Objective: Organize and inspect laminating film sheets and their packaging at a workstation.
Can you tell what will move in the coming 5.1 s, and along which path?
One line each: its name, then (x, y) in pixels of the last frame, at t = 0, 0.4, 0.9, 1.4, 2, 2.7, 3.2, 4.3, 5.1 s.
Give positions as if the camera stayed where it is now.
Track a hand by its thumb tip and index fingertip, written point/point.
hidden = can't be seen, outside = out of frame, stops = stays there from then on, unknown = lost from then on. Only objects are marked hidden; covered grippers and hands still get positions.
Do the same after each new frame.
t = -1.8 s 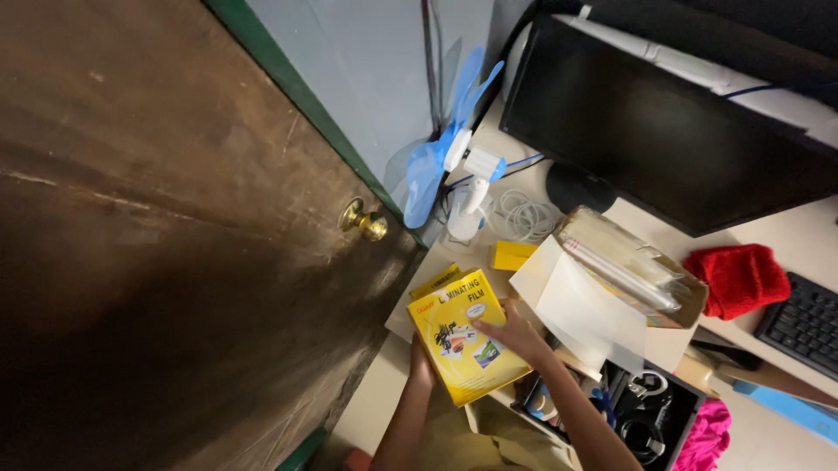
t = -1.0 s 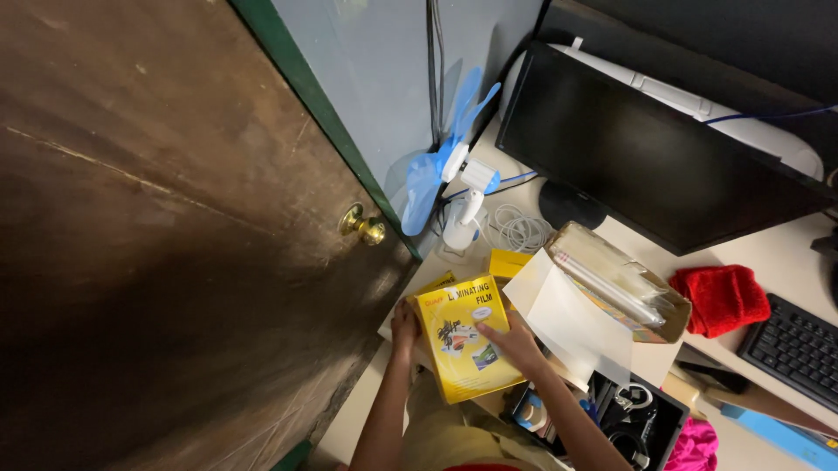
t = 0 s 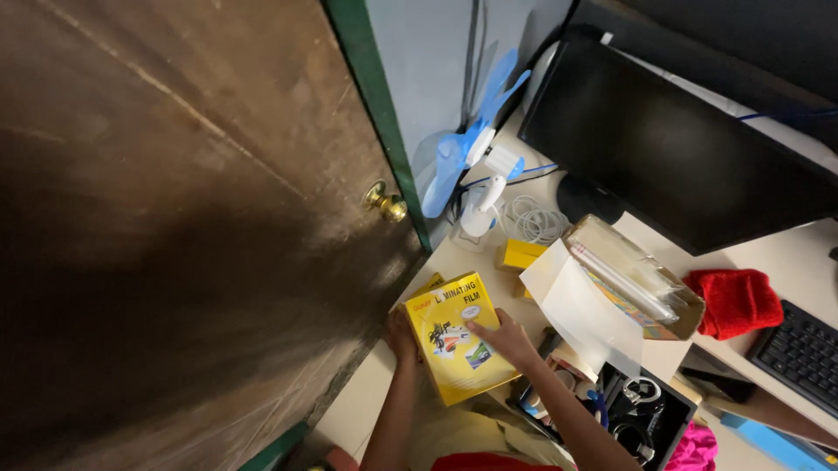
yellow laminating film box with black scribble: (461, 338) (448, 343) (469, 342) (484, 328) (479, 326) (486, 322) (501, 278) stops
yellow laminating film box marked 30: (422, 290) (405, 311) (405, 311) (419, 332) (410, 333) (434, 331) (469, 315) (460, 287) (460, 287)
translucent laminating film sheets: (585, 309) (585, 309) (585, 309) (585, 309) (585, 309) (585, 309) (571, 279) (496, 336) (465, 303)
left hand: (399, 310)/(396, 305) (395, 328)/(412, 322) (436, 317)/(442, 321) (419, 337)/(422, 335) (419, 337)/(395, 339) (417, 344)/(405, 337) (450, 324)/(444, 319) (463, 329)/(466, 312) (448, 329)/(429, 299)
right hand: (467, 326)/(482, 319) (455, 328)/(462, 322) (484, 337)/(480, 326) (495, 319)/(490, 313) (496, 320)/(488, 316) (505, 335)/(514, 310) (581, 321)/(580, 296) (507, 337)/(514, 302) (493, 314)/(504, 287)

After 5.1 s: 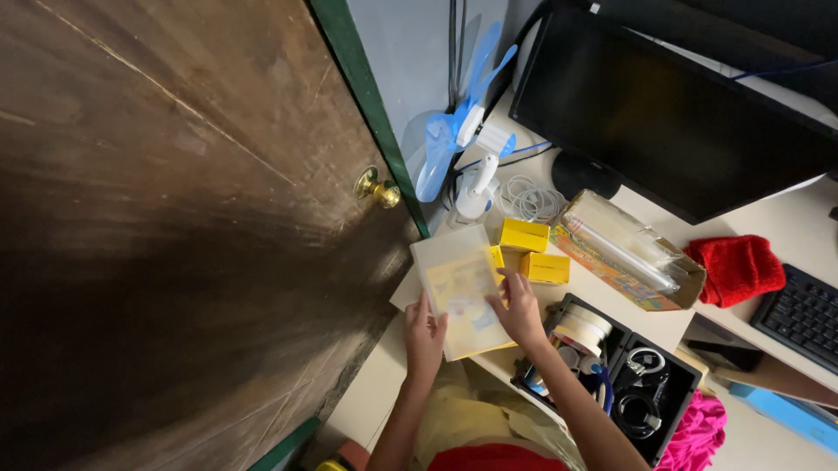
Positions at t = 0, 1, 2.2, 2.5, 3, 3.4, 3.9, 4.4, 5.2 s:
translucent laminating film sheets: (461, 290) (482, 281) (645, 218) (635, 223) (609, 234) (614, 227) (602, 232) (595, 230) (601, 221)
left hand: (446, 317)/(425, 288) (456, 297)/(448, 282) (611, 252)/(609, 223) (605, 264)/(606, 234) (613, 264)/(616, 229) (609, 263)/(609, 231) (609, 251)/(624, 236) (605, 256)/(621, 233) (584, 264)/(614, 233)
right hand: (490, 299)/(499, 272) (513, 304)/(520, 296) (702, 247)/(707, 235) (702, 237)/(701, 224) (667, 256)/(668, 233) (660, 250)/(675, 228) (672, 251)/(675, 227) (639, 254)/(635, 232) (638, 234)/(638, 224)

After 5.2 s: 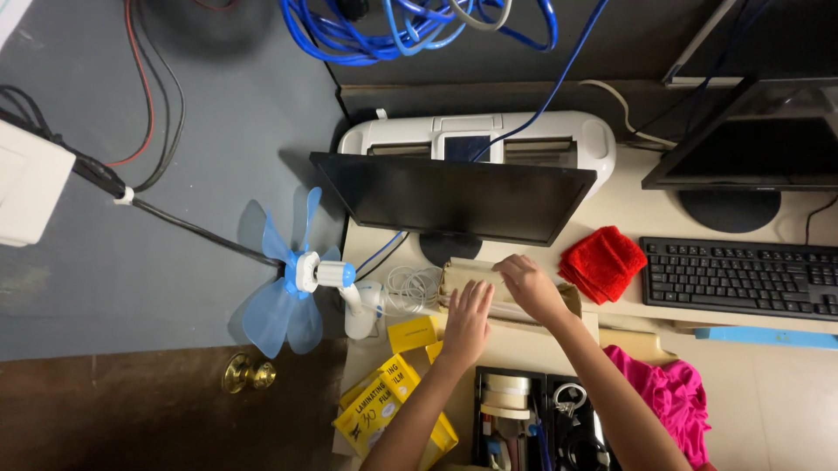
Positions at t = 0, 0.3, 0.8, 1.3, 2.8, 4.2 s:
left hand: (485, 320)/(489, 283) (486, 325)/(487, 293) (472, 315)/(476, 308) (478, 332)/(480, 313) (498, 334)/(506, 314) (552, 324)/(542, 299)
right hand: (503, 277)/(498, 269) (549, 278)/(546, 273) (520, 316)/(520, 314) (502, 320)/(497, 304) (551, 322)/(548, 295) (555, 307)/(550, 290)

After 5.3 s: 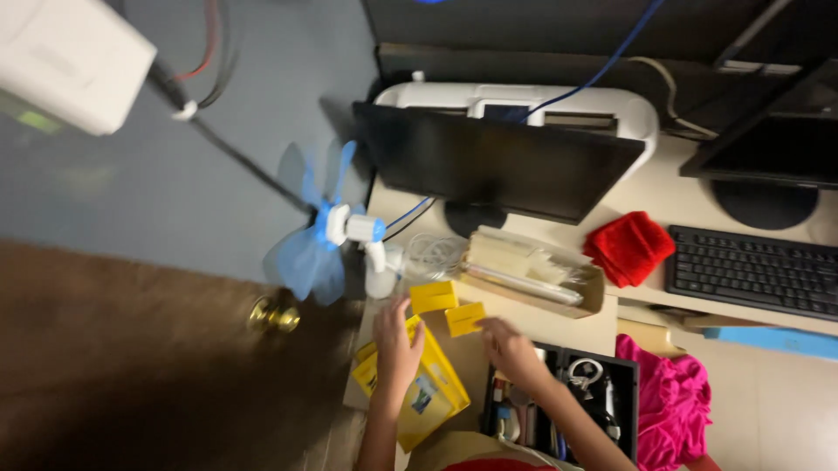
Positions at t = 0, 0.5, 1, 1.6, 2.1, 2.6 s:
yellow laminating film box with black scribble: (443, 377) (443, 377) (397, 379) (390, 426) (365, 443) outside
yellow laminating film box marked 30: (409, 390) (420, 376) (410, 372) (416, 385) (425, 385) (420, 417)
left hand: (421, 323)/(407, 299) (392, 374)/(372, 371) (390, 377)/(382, 364) (366, 399)/(394, 391) (373, 399)/(387, 386) (368, 432)/(377, 416)
right hand: (485, 339)/(480, 319) (423, 383)/(438, 339) (410, 380)/(438, 340) (409, 399)/(434, 359) (427, 396)/(435, 384) (423, 427)/(441, 399)

